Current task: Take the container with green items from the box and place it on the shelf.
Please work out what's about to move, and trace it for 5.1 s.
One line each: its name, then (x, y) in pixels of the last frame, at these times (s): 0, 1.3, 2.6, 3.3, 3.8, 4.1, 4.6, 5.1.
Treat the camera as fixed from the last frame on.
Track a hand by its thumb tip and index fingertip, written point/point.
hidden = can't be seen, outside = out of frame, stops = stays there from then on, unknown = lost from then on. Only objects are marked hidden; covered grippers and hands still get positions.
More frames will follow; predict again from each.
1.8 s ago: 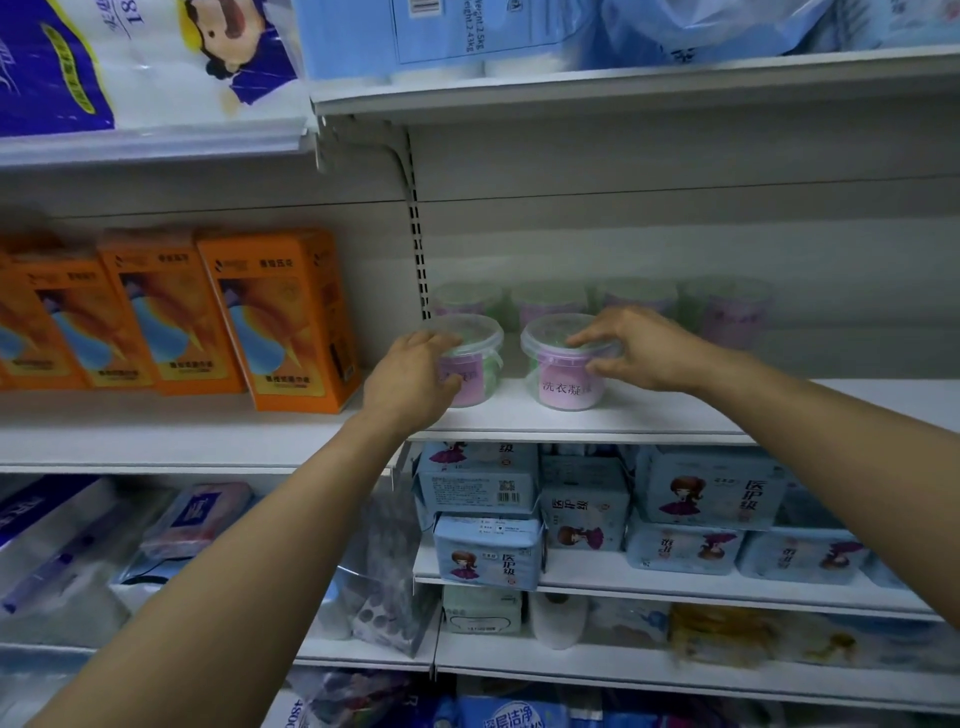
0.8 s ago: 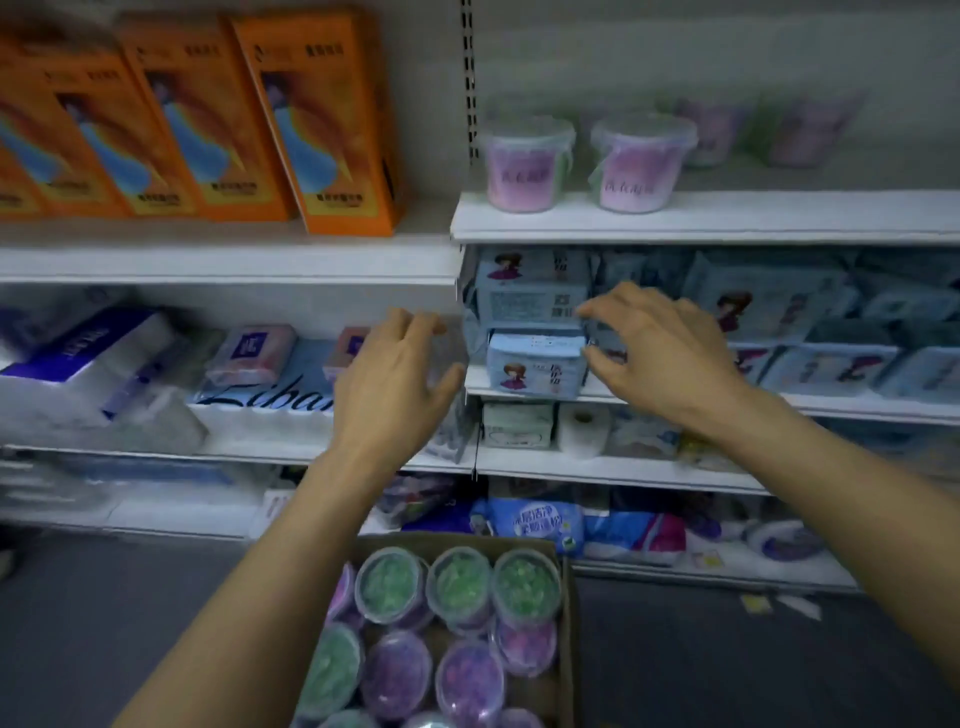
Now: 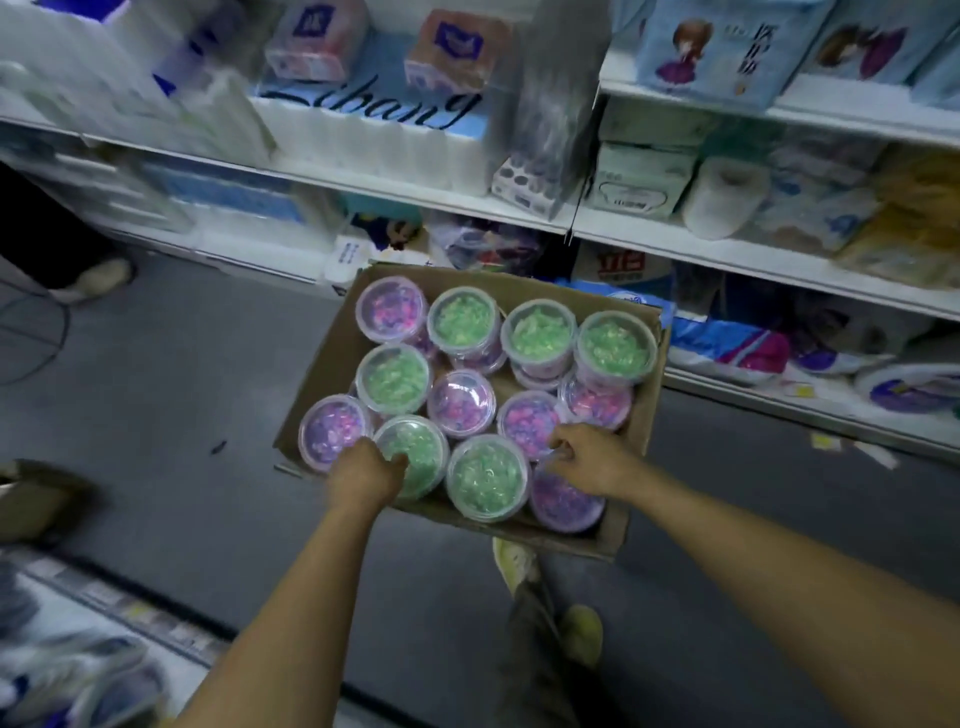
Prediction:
clear tub of green pods: (487, 477) (623, 259) outside outside outside outside outside outside
clear tub of green pods: (411, 455) (462, 265) outside outside hidden hidden hidden hidden
left hand: (404, 455)/(370, 452) (438, 284)/(435, 296) outside outside unknown
right hand: (548, 463)/(551, 452) (673, 246)/(675, 258) unknown

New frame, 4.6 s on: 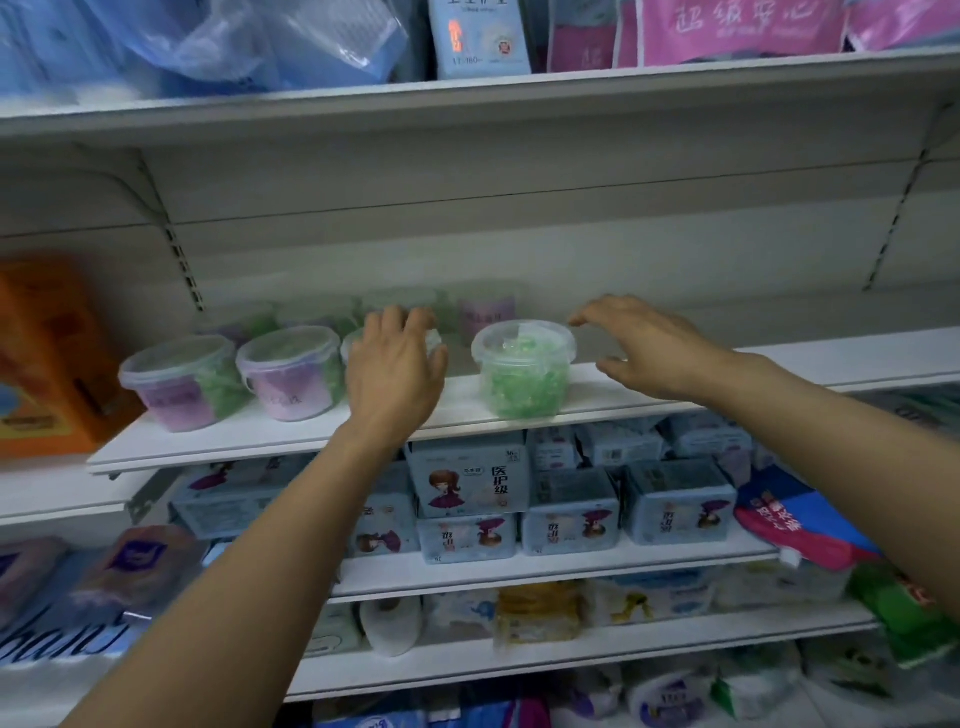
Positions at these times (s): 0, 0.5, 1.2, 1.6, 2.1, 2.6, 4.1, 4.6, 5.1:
clear tub of green pods: (523, 368) (496, 359) (534, 352) (504, 353) stops
left hand: (440, 340)/(424, 318) (403, 359)/(403, 340) (395, 362)/(403, 338) (396, 360)/(403, 340) (387, 397)/(377, 355) (137, 673)/(115, 598) outside outside outside
right hand: (600, 357)/(570, 317) (505, 346)/(508, 344) (532, 353)/(516, 337) (518, 356)/(499, 345) (490, 364)/(466, 329) (251, 584)/(236, 503) outside outside (469, 725)/outside

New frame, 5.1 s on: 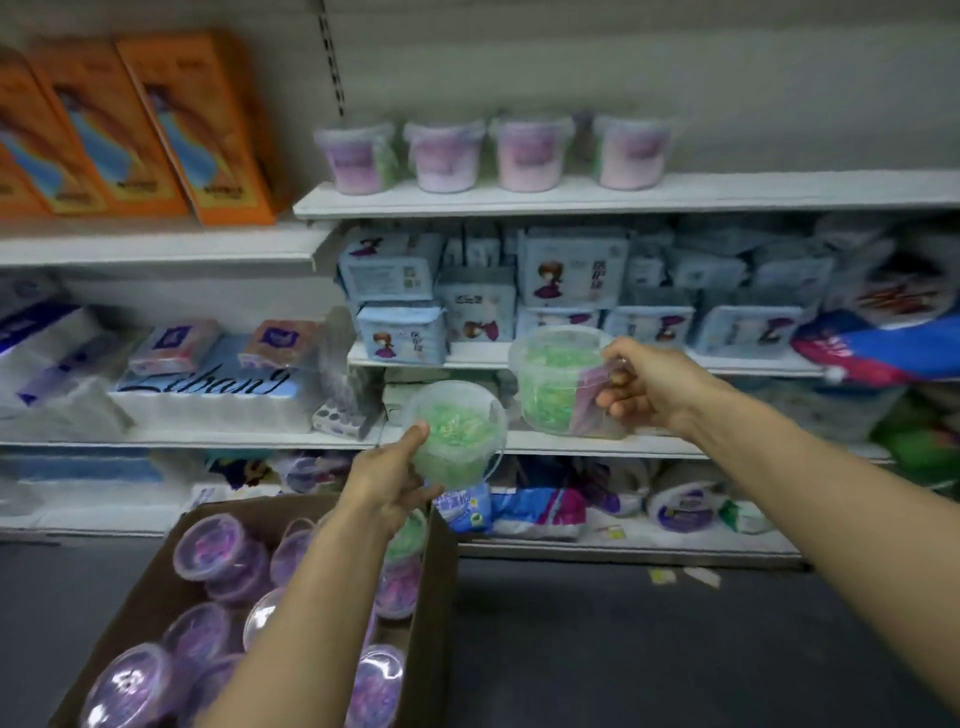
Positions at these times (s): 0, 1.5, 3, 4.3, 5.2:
clear tub of green pods: (564, 380) (770, 144) (797, 112) (763, 121) (739, 122)
clear tub of green pods: (454, 432) (664, 147) (794, 134) (838, 136) (810, 123)
left hand: (428, 428)/(429, 447) (655, 131)/(639, 169) (786, 114)/(765, 151) (741, 123)/(743, 104) (726, 107)/(728, 103)
right hand: (599, 354)/(605, 380) (783, 146)/(789, 129) (873, 106)/(853, 86) (852, 137)/(844, 111) (819, 112)/(810, 103)

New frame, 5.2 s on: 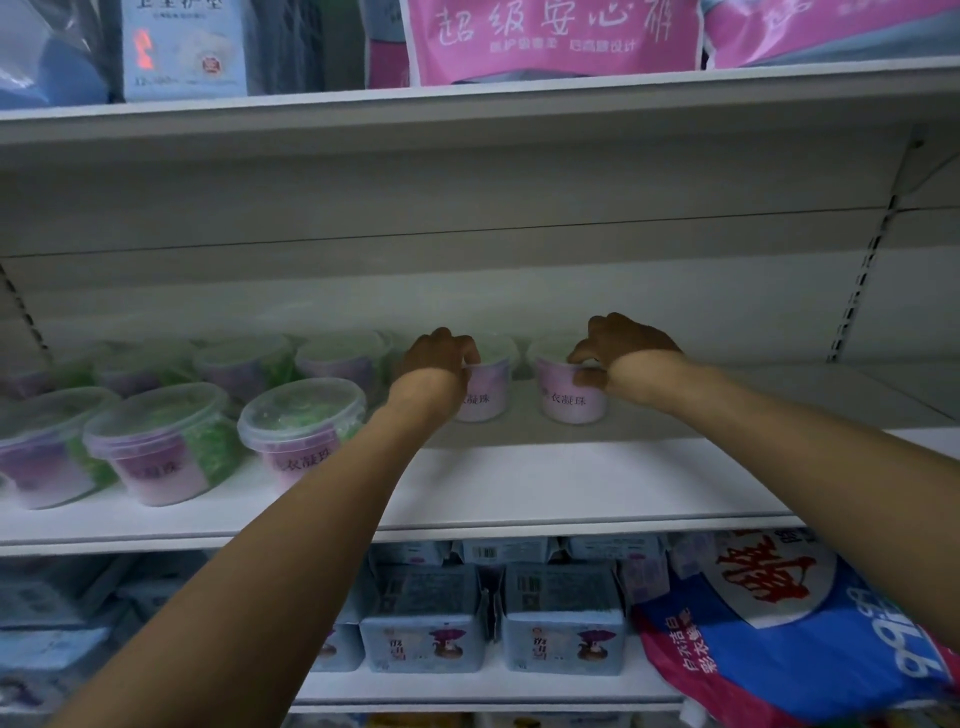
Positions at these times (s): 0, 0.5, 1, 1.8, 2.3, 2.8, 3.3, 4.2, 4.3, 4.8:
left hand: (460, 362)/(472, 353) (466, 353)/(478, 349) (447, 413)/(421, 342) outside outside outside outside outside outside outside
right hand: (571, 371)/(568, 353) (585, 353)/(573, 340) (559, 382)/(558, 324) outside outside outside outside outside outside outside

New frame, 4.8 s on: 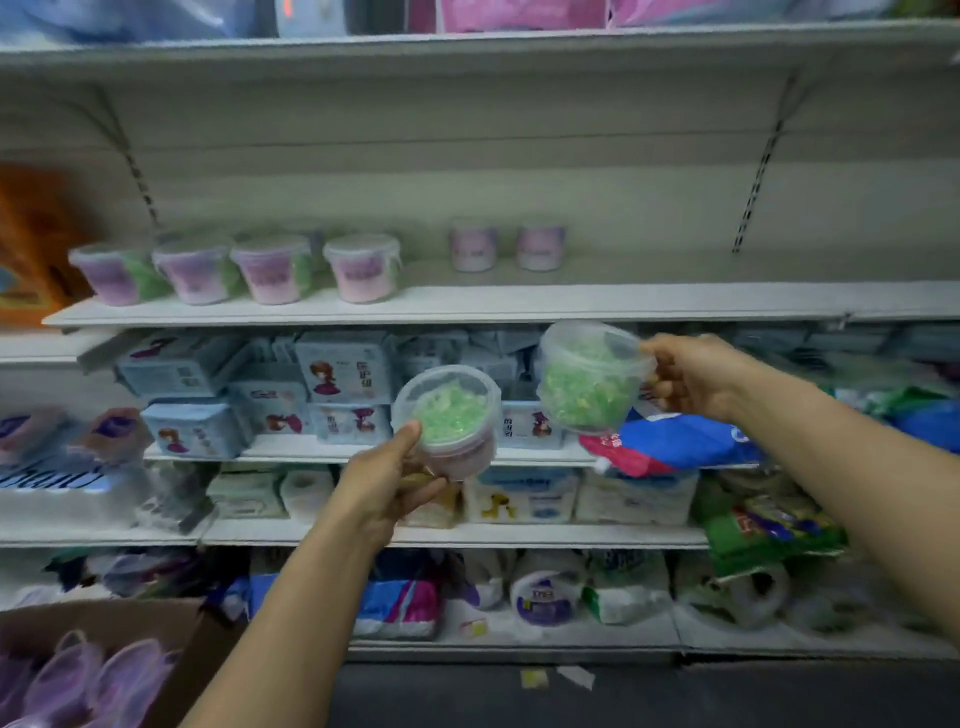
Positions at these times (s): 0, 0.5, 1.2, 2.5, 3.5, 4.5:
clear tub of green pods: (591, 377) (641, 271) (632, 256) (633, 232) (652, 224) (643, 225)
clear tub of green pods: (449, 419) (494, 293) (525, 246) (553, 239) (714, 251) (691, 237)
left hand: (422, 426)/(430, 447) (473, 287)/(476, 313) (508, 241)/(504, 266) (544, 222)/(528, 254) (638, 219)/(631, 202) (626, 234)/(616, 206)
right hand: (636, 351)/(644, 361) (657, 250)/(649, 256) (638, 242)/(638, 243) (638, 215)/(629, 201) (733, 226)/(718, 220) (698, 226)/(689, 204)

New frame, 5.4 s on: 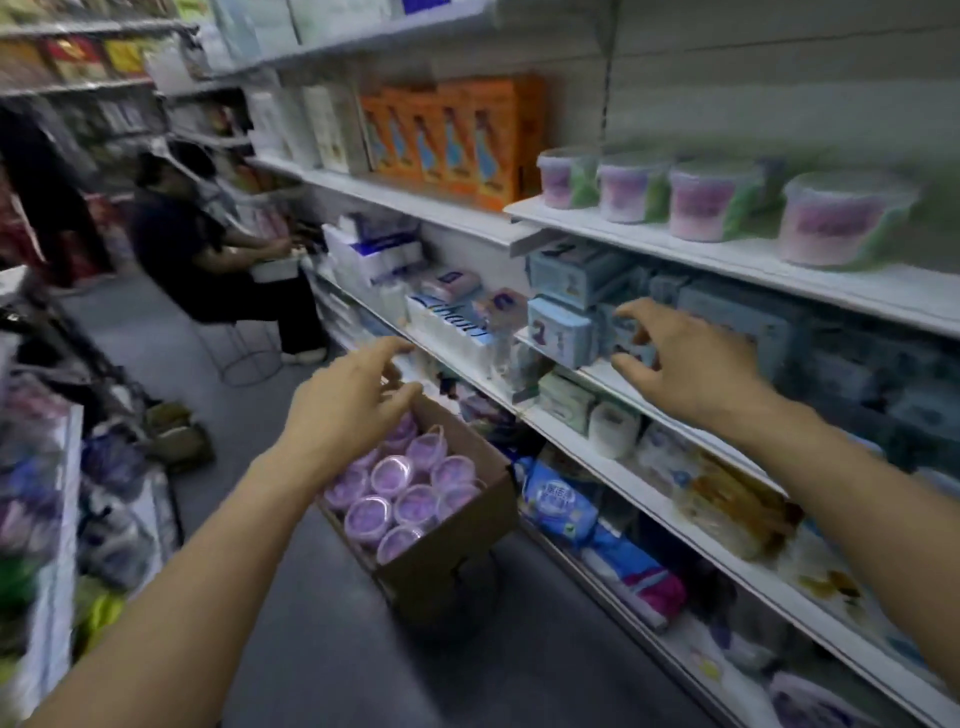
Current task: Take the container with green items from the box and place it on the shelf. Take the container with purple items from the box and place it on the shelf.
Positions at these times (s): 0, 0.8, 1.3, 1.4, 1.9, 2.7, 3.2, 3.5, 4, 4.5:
clear tub of purple pods: hidden (372, 373) (391, 405) (391, 406) (392, 398) (501, 352) (753, 290) outside outside outside
clear tub of purple pods: hidden (313, 403) (321, 444) (322, 446) (333, 433) (392, 375) (577, 312) (737, 317) (883, 326) (855, 312)
left hand: (420, 385)/(414, 344) (320, 410)/(323, 414) (326, 449)/(335, 455) (328, 451)/(334, 461) (331, 437)/(335, 446) (381, 381)/(385, 398) (553, 312)/(555, 343) (712, 305)/(702, 346) (856, 318)/(842, 363) (837, 296)/(818, 344)
right hand: (610, 352)/(612, 307) (397, 378)/(398, 379) (395, 407)/(404, 421) (395, 409)/(402, 421) (410, 398)/(408, 399) (536, 342)/(535, 345) (827, 267)/(828, 280) outside outside outside

